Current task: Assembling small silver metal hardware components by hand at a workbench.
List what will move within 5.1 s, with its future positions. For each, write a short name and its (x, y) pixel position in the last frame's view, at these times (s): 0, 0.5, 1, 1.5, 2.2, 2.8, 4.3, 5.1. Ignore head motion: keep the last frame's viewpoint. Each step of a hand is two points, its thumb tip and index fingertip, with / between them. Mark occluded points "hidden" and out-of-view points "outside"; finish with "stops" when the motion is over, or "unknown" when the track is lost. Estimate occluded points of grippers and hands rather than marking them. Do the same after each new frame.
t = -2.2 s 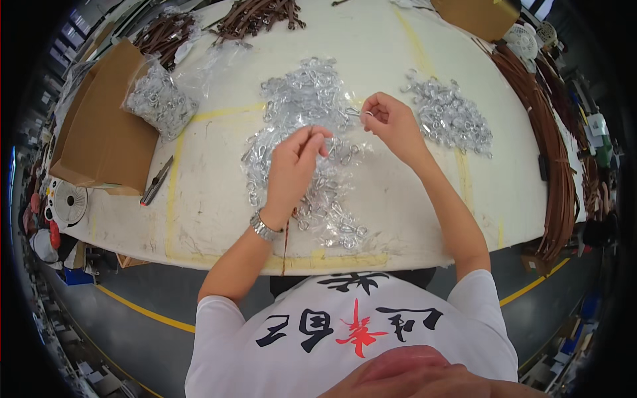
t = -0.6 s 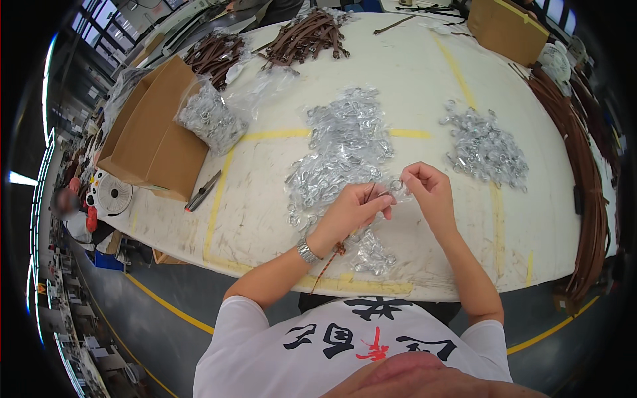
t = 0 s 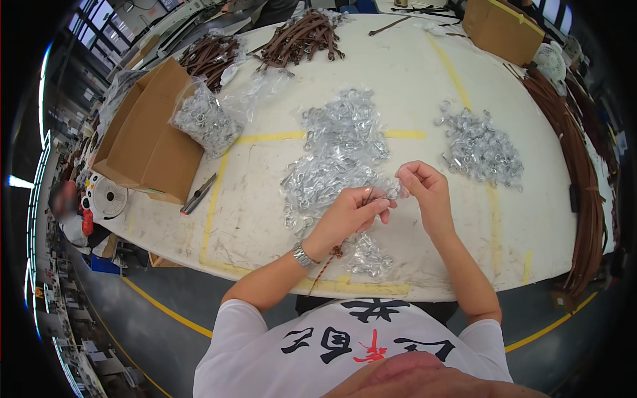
thin metal hand tool with braided red-orange cord: (337, 249) (336, 241) (336, 229) (335, 227) (337, 228) (342, 239) (336, 238) (336, 236)
silver snap hook with clear plastic sleeve: (388, 192) (386, 181) (379, 177) (368, 177) (376, 178) (380, 182) (374, 194) (376, 189)
left hand: (387, 202)/(393, 207) (376, 186)/(385, 190) (368, 180)/(373, 181) (364, 176)/(372, 175) (366, 178)/(372, 167) (373, 181)/(377, 170) (374, 185)/(373, 186) (371, 193)/(388, 181)
right hand: (401, 173)/(397, 178) (402, 163)/(384, 168) (408, 164)/(394, 167) (408, 164)/(392, 169) (409, 163)/(393, 171) (400, 169)/(381, 172) (381, 192)/(376, 198) (386, 190)/(377, 193)

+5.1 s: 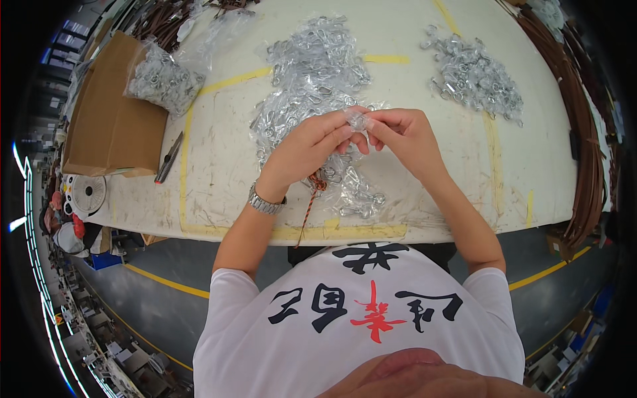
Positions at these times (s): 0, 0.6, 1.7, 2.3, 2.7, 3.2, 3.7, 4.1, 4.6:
thin metal hand tool with braided red-orange cord: (317, 180) (320, 190) (299, 173) (313, 179) (316, 178) (317, 183) (321, 187) (318, 188) (315, 174)
silver snap hook with clear plastic sleeve: hidden hidden (358, 117) (352, 117) (361, 118) (357, 117) (370, 121) (363, 114) (348, 103)
left hand: (351, 127)/(370, 111) (351, 120)/(364, 110) (352, 117)/(351, 111) (336, 102)/(339, 118) (349, 110)/(351, 120) (343, 108)/(349, 112) (368, 128)/(376, 132) (361, 123)/(367, 125) (345, 106)/(351, 110)
right hand: (368, 122)/(358, 126) (365, 124)/(360, 119) (366, 122)/(362, 125) (371, 111)/(368, 110) (376, 106)/(378, 107) (377, 102)/(374, 107) (397, 95)/(397, 99) (377, 101)/(361, 108) (392, 90)/(377, 96)

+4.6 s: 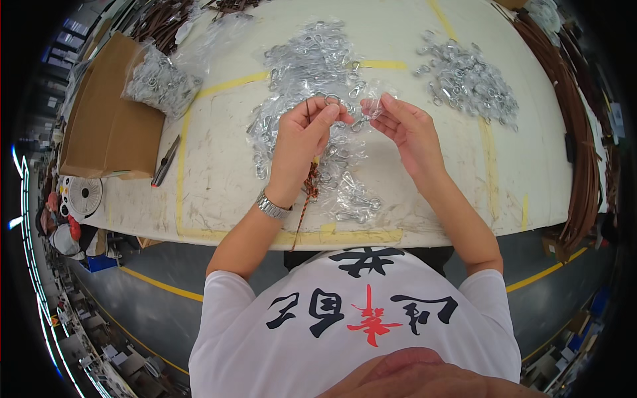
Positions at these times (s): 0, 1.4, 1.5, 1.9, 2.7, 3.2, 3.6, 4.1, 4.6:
thin metal hand tool with braided red-orange cord: (312, 179) (318, 179) (304, 178) (311, 187) (312, 181) (311, 183) (301, 211) (304, 183) (297, 182)
silver snap hook with clear plastic sleeve: (344, 108) (362, 115) (359, 118) (364, 138) (358, 132) (356, 127) (354, 122) hidden hidden
left hand: (342, 111)/(347, 115) (347, 116)/(354, 105) (342, 116)/(352, 109) (358, 129)/(354, 134) (353, 132)/(352, 129) (344, 130)/(357, 111) (351, 128)/(360, 116) (336, 113)/(345, 115) (330, 98)/(335, 96)
right hand: (389, 96)/(373, 101) (372, 108)/(363, 90) (366, 114)/(358, 93) (368, 133)/(359, 112) (368, 128)/(355, 146) (365, 128)/(358, 134) (361, 128)/(354, 131) (383, 89)/(372, 77) (373, 101)/(373, 102)

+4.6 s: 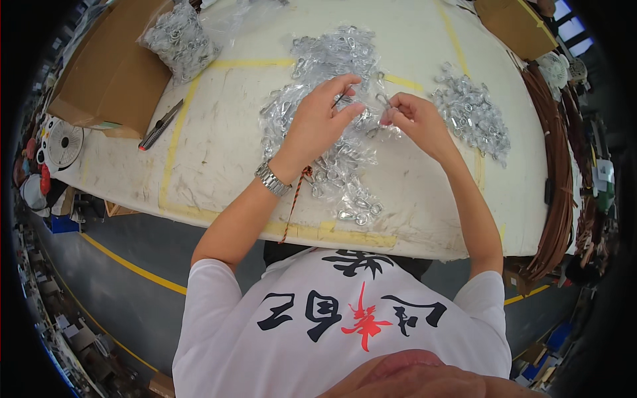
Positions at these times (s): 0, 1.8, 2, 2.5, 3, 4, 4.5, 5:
thin metal hand tool with braided red-orange cord: (306, 172) (326, 190) (325, 190) (322, 174) (331, 180) (324, 177) (325, 184) (311, 170)
silver snap hook with clear plastic sleeve: (384, 107) (389, 131) (387, 130) (377, 121) (380, 120) (380, 146) (385, 148) (379, 130)
left hand: (360, 99)/(363, 99) (383, 136)/(387, 141) (383, 137)/(387, 140) (371, 117)/(374, 119) (372, 121)/(376, 114) (378, 133)/(379, 133) (384, 141)/(380, 136) (363, 128)/(367, 118)
right hand: (391, 113)/(390, 114) (410, 117)/(393, 117) (410, 118)/(390, 117) (418, 114)/(398, 117) (412, 116)/(393, 118) (385, 137)/(376, 119) (392, 141)/(376, 154) (394, 135)/(384, 142)

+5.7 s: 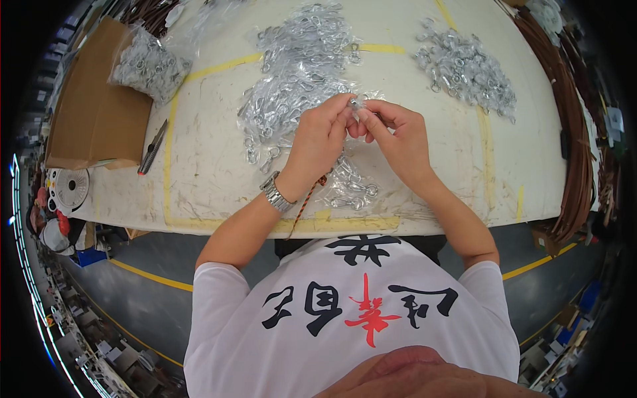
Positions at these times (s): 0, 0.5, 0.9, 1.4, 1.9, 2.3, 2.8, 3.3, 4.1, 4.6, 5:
thin metal hand tool with braided red-orange cord: (322, 180) (298, 166) (298, 168) (301, 171) (306, 169) (300, 177) (291, 192) (314, 184) (320, 173) (298, 165) (301, 173)
silver snap hook with clear plastic sleeve: hidden (359, 107) (363, 110) (360, 123) (363, 115) (363, 113) (365, 134) (366, 101) (359, 99) (357, 107) (351, 112)
left hand: (351, 109)/(361, 99) (330, 90)/(341, 92) (334, 96)/(342, 94) (351, 116)/(349, 108) (352, 106)/(348, 114) (352, 106)/(350, 109) (352, 110)/(346, 113) (365, 117)/(367, 123) (355, 105)/(363, 103) (343, 96)/(350, 97) (347, 107)/(347, 110)
right hand: (364, 111)/(355, 108) (383, 110)/(375, 94) (378, 109)/(377, 104) (366, 128)/(366, 131) (370, 123)/(364, 120) (367, 125)/(366, 132) (362, 123)/(353, 135) (371, 85)/(356, 91) (371, 95)/(348, 93) (370, 96)/(353, 111) (354, 114)/(348, 133)

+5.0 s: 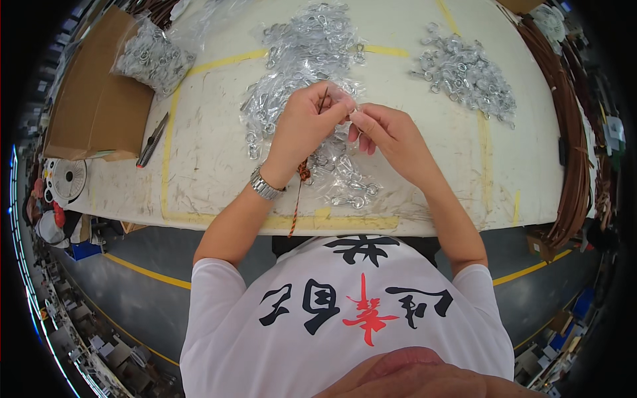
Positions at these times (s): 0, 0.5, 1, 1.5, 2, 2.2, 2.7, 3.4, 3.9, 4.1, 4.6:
thin metal hand tool with braided red-orange cord: (303, 170) (302, 162) (308, 174) (296, 165) (293, 155) (293, 156) (290, 162) (309, 176) (308, 173) (307, 172) (305, 163)
silver snap hook with clear plastic sleeve: (354, 111) (360, 122) (359, 110) (411, 76) hidden hidden hidden hidden hidden hidden hidden
silver snap hook with clear plastic sleeve: hidden hidden hidden hidden (345, 97) (348, 89) (359, 101) (369, 118) (363, 112) (359, 110) (356, 98)
left hand: (350, 106)/(350, 109) (353, 114)/(359, 110) (355, 119)/(373, 108) (330, 93)/(344, 89) (321, 77)/(334, 78) (321, 76)/(332, 78) (342, 94)/(338, 104) (368, 125)/(374, 132) (359, 118)/(363, 118) (357, 117)/(361, 118) (347, 101)/(351, 104)
right hand: (357, 113)/(351, 132) (368, 116)/(357, 130) (366, 111)/(356, 116) (404, 88)/(403, 77) (357, 101)/(349, 93) (358, 94)/(356, 86) (365, 104)/(361, 104) (381, 94)/(379, 101) (378, 96)/(361, 96) (370, 101)/(356, 101) (388, 88)/(369, 93)

